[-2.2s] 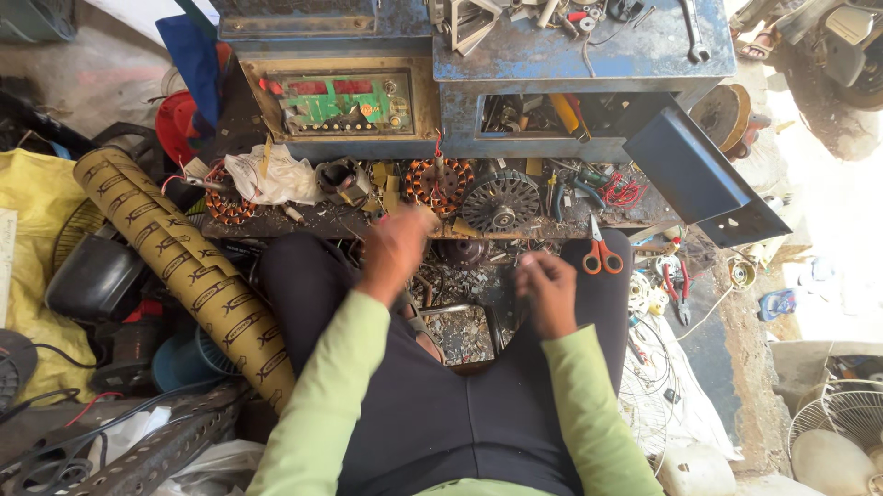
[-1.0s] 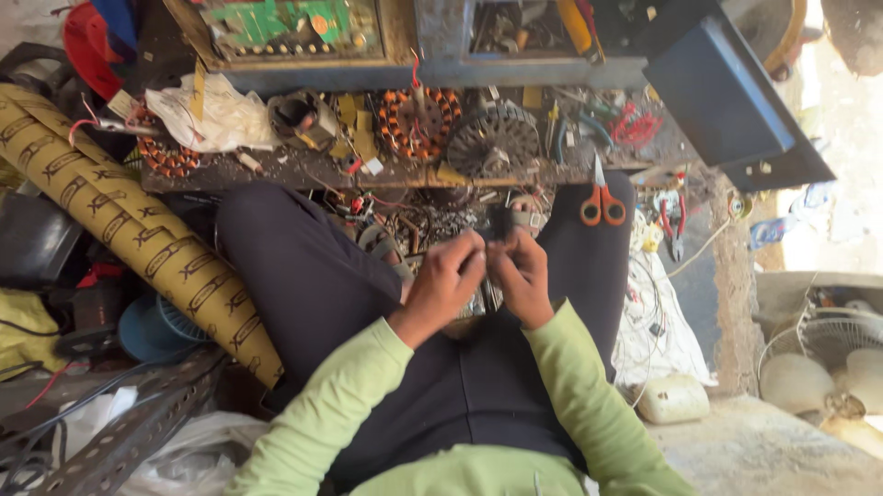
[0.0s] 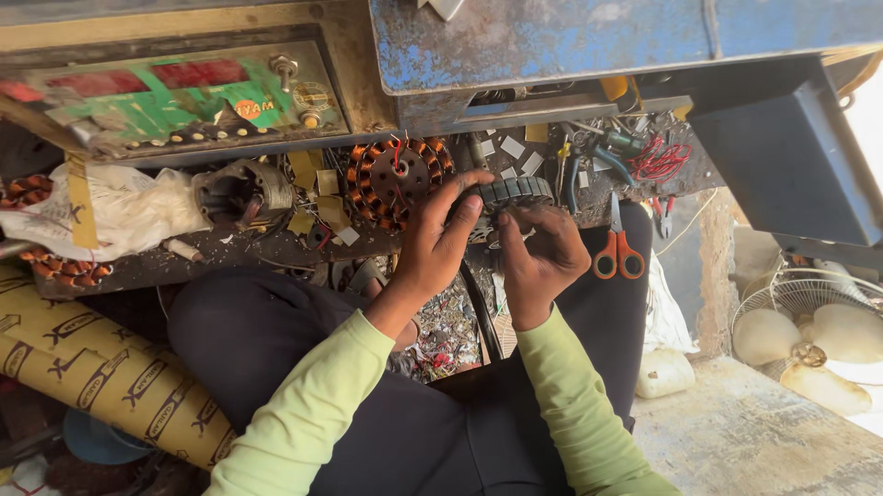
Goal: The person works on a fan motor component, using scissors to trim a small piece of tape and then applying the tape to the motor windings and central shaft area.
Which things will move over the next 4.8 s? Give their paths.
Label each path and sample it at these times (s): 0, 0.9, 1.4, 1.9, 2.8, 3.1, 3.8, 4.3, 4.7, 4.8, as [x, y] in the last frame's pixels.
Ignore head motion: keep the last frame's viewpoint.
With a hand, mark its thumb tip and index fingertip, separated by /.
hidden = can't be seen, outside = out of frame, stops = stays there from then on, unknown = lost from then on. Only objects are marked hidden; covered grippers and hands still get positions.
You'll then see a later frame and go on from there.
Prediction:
orange-handled scissors: [617, 240] [617, 240] [617, 240] [617, 240] [552, 472] [568, 494] outside outside [612, 264] [611, 248]
bare grey slotted stator with shaft: [508, 204] [507, 199] [505, 199] [490, 221] stops
small yellow-brown piece of insulating tape: hidden hidden hidden [507, 305] outside outside outside outside [519, 441] [514, 426]
left hand: [475, 198]/[487, 178] [498, 217]/[489, 172] [496, 211]/[492, 174] [501, 306]/[502, 305] outside outside outside outside [526, 444]/[521, 435] [515, 417]/[507, 407]
right hand: [505, 218]/[523, 213] [513, 214]/[517, 203] [509, 216]/[514, 205] [527, 309]/[529, 301] outside outside outside outside [608, 286]/[616, 266] [610, 263]/[622, 249]

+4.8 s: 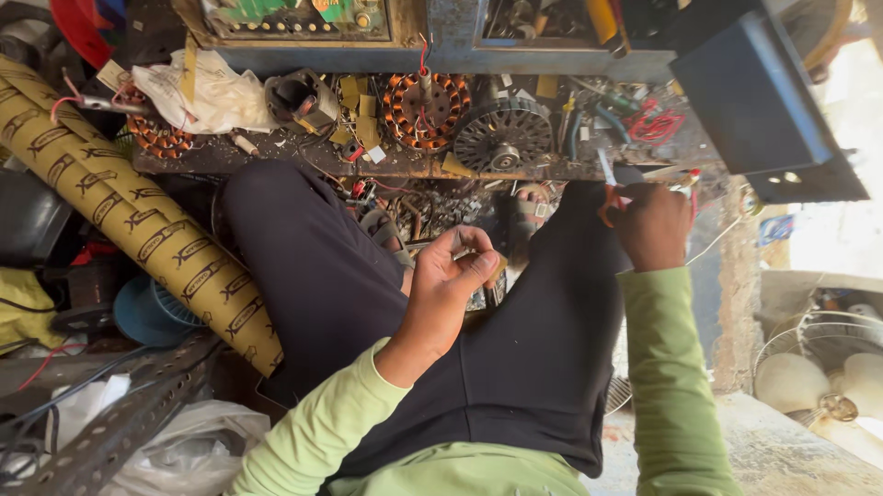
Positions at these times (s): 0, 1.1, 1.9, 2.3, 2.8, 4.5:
orange-handled scissors: [611, 190] [606, 172] stops
bare grey slotted stator with shaft: [504, 136] [504, 136] [523, 141] [532, 131] [536, 126] [521, 152]
small yellow-brown piece of insulating tape: [495, 267] [509, 135] hidden hidden hidden hidden
left hand: [497, 258]/[492, 251] [492, 129]/[492, 108] [503, 110]/[511, 86] [508, 119]/[512, 85] [510, 135]/[509, 83] [510, 124]/[498, 99]
right hand: [608, 199]/[620, 187] [508, 157]/[521, 136] [511, 141]/[526, 139] [514, 138]/[526, 132] [518, 129]/[523, 118] [526, 140]/[574, 101]

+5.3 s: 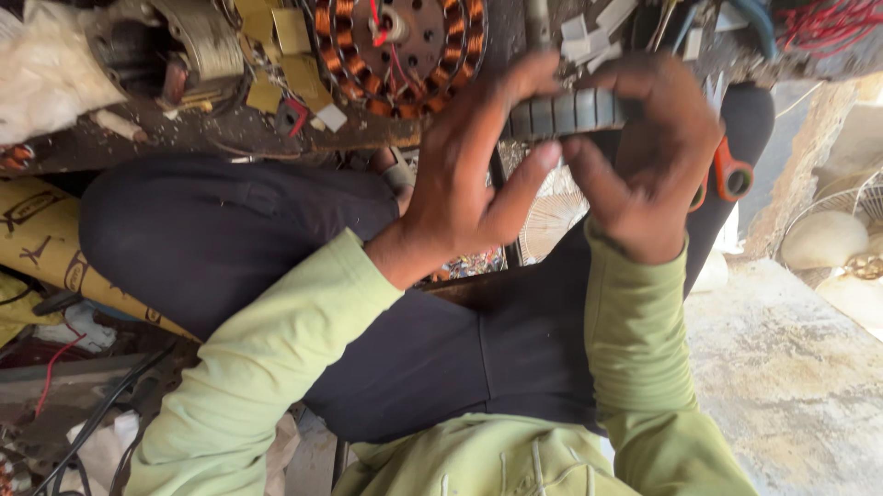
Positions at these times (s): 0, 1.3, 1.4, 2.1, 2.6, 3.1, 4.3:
bare grey slotted stator with shaft: [566, 114] [564, 170] [565, 170] [564, 149] [560, 153] [566, 159] [541, 169]
left hand: [546, 143]/[540, 57] [540, 198]/[548, 145] [540, 198]/[547, 148] [545, 170]/[549, 117] [540, 170]/[543, 147] [530, 171]/[523, 164] [530, 196]/[515, 208]
right hand: [568, 146]/[593, 88] [558, 207]/[571, 153] [559, 205]/[571, 153] [562, 171]/[577, 126] [547, 187]/[569, 128] [563, 189]/[572, 135] [559, 200]/[563, 154]

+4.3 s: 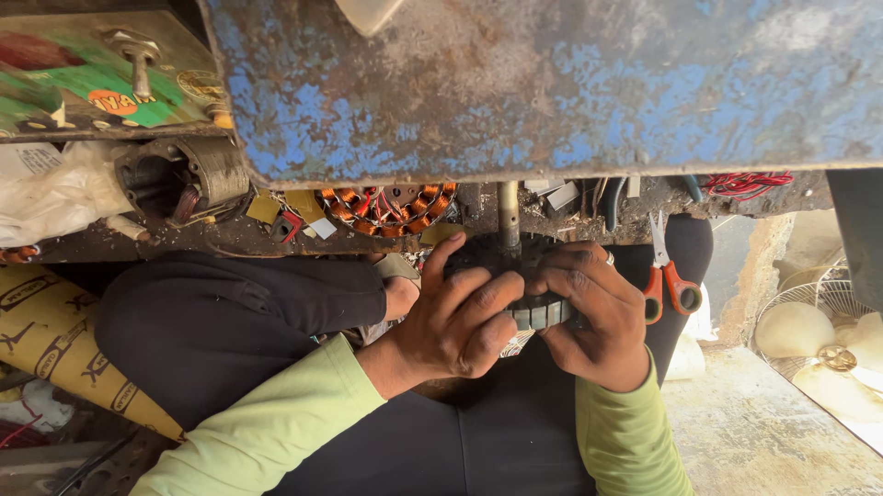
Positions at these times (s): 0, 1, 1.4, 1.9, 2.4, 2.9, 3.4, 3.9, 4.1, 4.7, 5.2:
bare grey slotted stator with shaft: [521, 287] [534, 257] [529, 259] [523, 253] [523, 257] [521, 265] [535, 291] [537, 275] [530, 238] [537, 220] [537, 220]
left hand: [512, 309]/[498, 322] [511, 292]/[507, 281] [502, 300]/[507, 267] [509, 281]/[496, 252] [509, 279]/[492, 252] [498, 305]/[488, 272] [511, 353]/[501, 306] [498, 302]/[500, 267] [484, 257]/[491, 231] outside outside
right hand: [538, 315]/[540, 277] [526, 286]/[540, 247] [545, 288]/[544, 244] [543, 285]/[541, 243] [565, 303]/[550, 238] [588, 271]/[571, 253] [599, 343]/[579, 306] [585, 300]/[588, 266] [576, 255]/[589, 230] [692, 251]/[734, 255] [601, 204]/[637, 198]

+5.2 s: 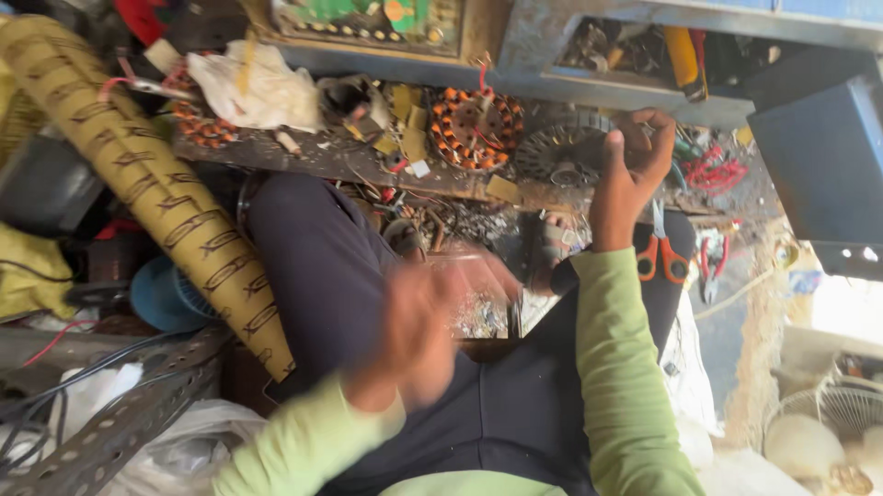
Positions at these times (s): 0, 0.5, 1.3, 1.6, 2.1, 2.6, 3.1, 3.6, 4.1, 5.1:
orange-handled scissors: [660, 245] [660, 245] [660, 245] [674, 241] [650, 261] [589, 351] [569, 450] [575, 477] [577, 485] [642, 318]
small yellow-brown piece of insulating tape: hidden hidden [417, 130] [444, 177] [511, 286] [530, 323] [570, 421] [570, 451] [573, 457] [559, 368]
left hand: [458, 275]/[481, 295] [413, 143]/[408, 116] [415, 123]/[410, 117] [446, 175]/[440, 177] [514, 292]/[512, 280] [536, 328]/[536, 317] [569, 427]/[569, 413] [573, 457]/[572, 447] [575, 467]/[573, 455] [563, 376]/[560, 367]
right hand: [613, 133]/[637, 124] [606, 125]/[640, 97] [621, 176]/[637, 162] [669, 249]/[687, 236] [645, 277]/[665, 265] [591, 394]/[605, 359] outside/[569, 452] outside/[575, 461] outside/[579, 474] [631, 345]/[648, 327]

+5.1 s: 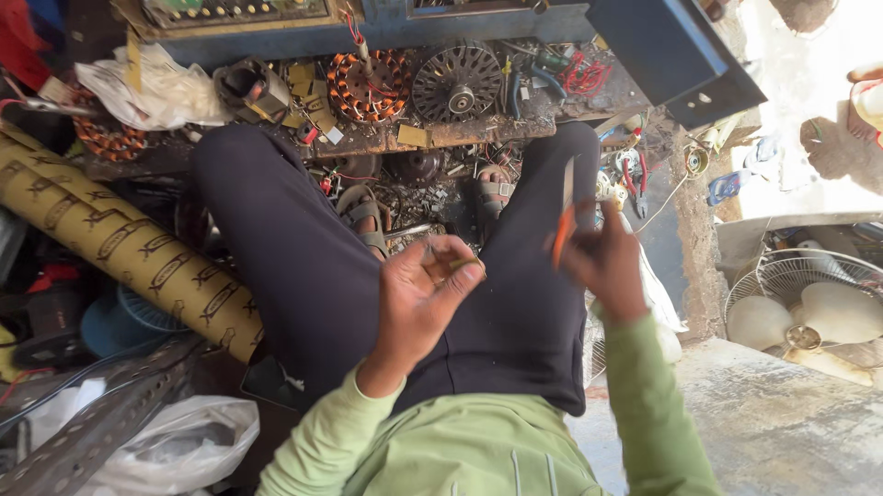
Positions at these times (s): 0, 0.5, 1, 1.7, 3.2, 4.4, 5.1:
orange-handled scissors: [566, 220] [567, 132] [575, 136] stops
bare grey slotted stator with shaft: [457, 85] [457, 85] [457, 85] [457, 85] [457, 85] [483, 76] [479, 66]
small yellow-brown piece of insulating tape: [476, 263] [446, 175] [460, 171] [456, 167] [451, 186] hidden hidden
left hand: [480, 269]/[477, 262] [439, 174]/[439, 169] [456, 174]/[455, 166] [448, 156]/[446, 153] [447, 192]/[441, 196] [451, 41]/[463, 23] [448, 23]/[461, 10]
right hand: [557, 245]/[570, 226] [562, 152]/[582, 142] [463, 187]/[469, 148] [460, 183]/[467, 157] [451, 193]/[453, 170] [480, 64]/[490, 63] [468, 55]/[482, 50]

